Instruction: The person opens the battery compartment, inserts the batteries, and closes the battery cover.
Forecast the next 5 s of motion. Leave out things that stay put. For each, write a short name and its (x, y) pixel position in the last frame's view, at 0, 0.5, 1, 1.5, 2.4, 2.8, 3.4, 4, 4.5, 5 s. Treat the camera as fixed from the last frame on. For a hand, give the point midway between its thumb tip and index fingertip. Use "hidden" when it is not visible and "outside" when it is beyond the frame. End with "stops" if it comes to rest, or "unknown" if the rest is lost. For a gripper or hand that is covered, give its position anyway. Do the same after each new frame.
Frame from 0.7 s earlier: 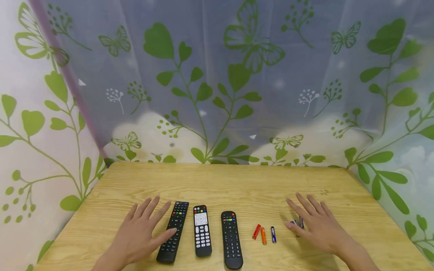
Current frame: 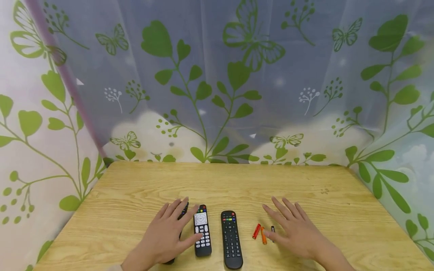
black remote with rounded ends: (231, 239) (231, 239) (231, 239) (231, 239) (231, 239) (230, 239) (229, 235) (224, 213) stops
left hand: (201, 215) (218, 220) (228, 222) (231, 223) (234, 225) (234, 225) (233, 221) (227, 195) (226, 187) (230, 188)
right hand: (262, 214) (253, 220) (250, 223) (248, 224) (248, 225) (249, 227) (250, 226) (249, 215) (245, 212) (230, 217)

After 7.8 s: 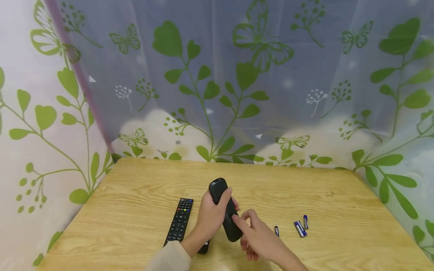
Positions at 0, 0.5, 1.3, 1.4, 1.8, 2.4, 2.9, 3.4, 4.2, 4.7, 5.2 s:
black battery cover: (232, 227) (232, 229) (228, 230) (228, 230) (228, 229) (228, 227) (230, 226) (230, 226) (232, 226) (235, 222) (249, 210)
right hand: (235, 216) (232, 224) (226, 222) (225, 222) (225, 222) (233, 213) (227, 217) (228, 218) (230, 218) (232, 215) (246, 206)

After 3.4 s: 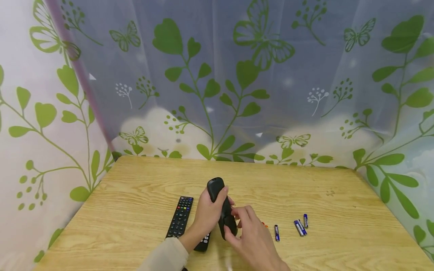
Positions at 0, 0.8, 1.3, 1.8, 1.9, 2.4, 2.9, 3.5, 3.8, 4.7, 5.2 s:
black battery cover: (230, 224) (231, 226) (234, 220) (249, 207) (256, 204) (306, 199) (324, 214) (321, 217) stops
blue and silver battery: (306, 221) (306, 221) (306, 221) (306, 221) (306, 221) (306, 221) (306, 221) (306, 221) (306, 221) (305, 216) (297, 210)
right hand: (228, 217) (230, 217) (232, 214) (246, 204) (252, 202) (300, 195) (317, 206) (314, 209) (311, 205) (298, 211) (291, 204)

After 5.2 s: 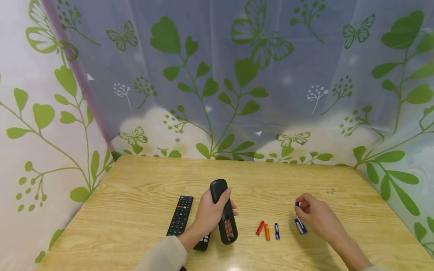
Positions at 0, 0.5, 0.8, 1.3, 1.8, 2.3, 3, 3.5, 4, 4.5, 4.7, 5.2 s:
blue and silver battery: (297, 209) (251, 216) (236, 225) (234, 229) (231, 228) (231, 226) (228, 228) (228, 229) (230, 227) (233, 228) (233, 228) (231, 223)
blue and silver battery: (302, 226) (302, 226) (302, 226) (302, 226) (302, 226) (302, 226) (302, 225) (300, 218) (286, 213) (251, 218) (241, 223) (232, 226)
right hand: (291, 202) (249, 209) (234, 217) (233, 223) (231, 225) (247, 219) (294, 215) (294, 214) (279, 205) (247, 208) (238, 214) (231, 222)

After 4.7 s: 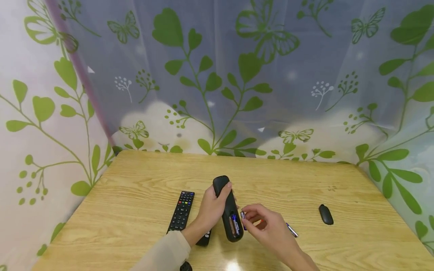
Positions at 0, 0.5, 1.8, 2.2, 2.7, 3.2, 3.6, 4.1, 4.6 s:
blue and silver battery: (243, 220) (235, 222) (229, 228) (228, 223) (229, 221) (232, 222) (233, 221) (230, 221) (229, 221)
left hand: (231, 183) (229, 182) (225, 183) (224, 178) (227, 178) (232, 177) (231, 175) stops
right hand: (240, 211) (233, 219) (228, 227) (231, 222) (231, 222) (231, 223) (236, 221) (302, 191) (315, 199)

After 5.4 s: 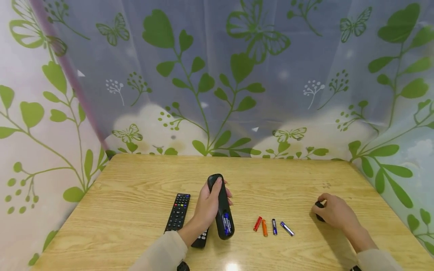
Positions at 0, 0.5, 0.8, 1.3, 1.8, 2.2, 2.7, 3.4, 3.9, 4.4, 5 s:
black remote with rounded ends: (221, 207) (224, 207) (224, 207) (222, 208) (224, 210) (223, 211) (224, 212) stops
black battery cover: (319, 212) (271, 208) (238, 214) (229, 223) (229, 224) (229, 224) (238, 220) (234, 226) (231, 232) (230, 234) (229, 235)
blue and silver battery: (228, 223) (232, 223) (232, 223) hidden hidden hidden (231, 228) (229, 232) hidden hidden hidden
right hand: (310, 201) (265, 196) (235, 206) (227, 213) (228, 212) (227, 213) (226, 211) (229, 209) (226, 212) (226, 214) (230, 216)

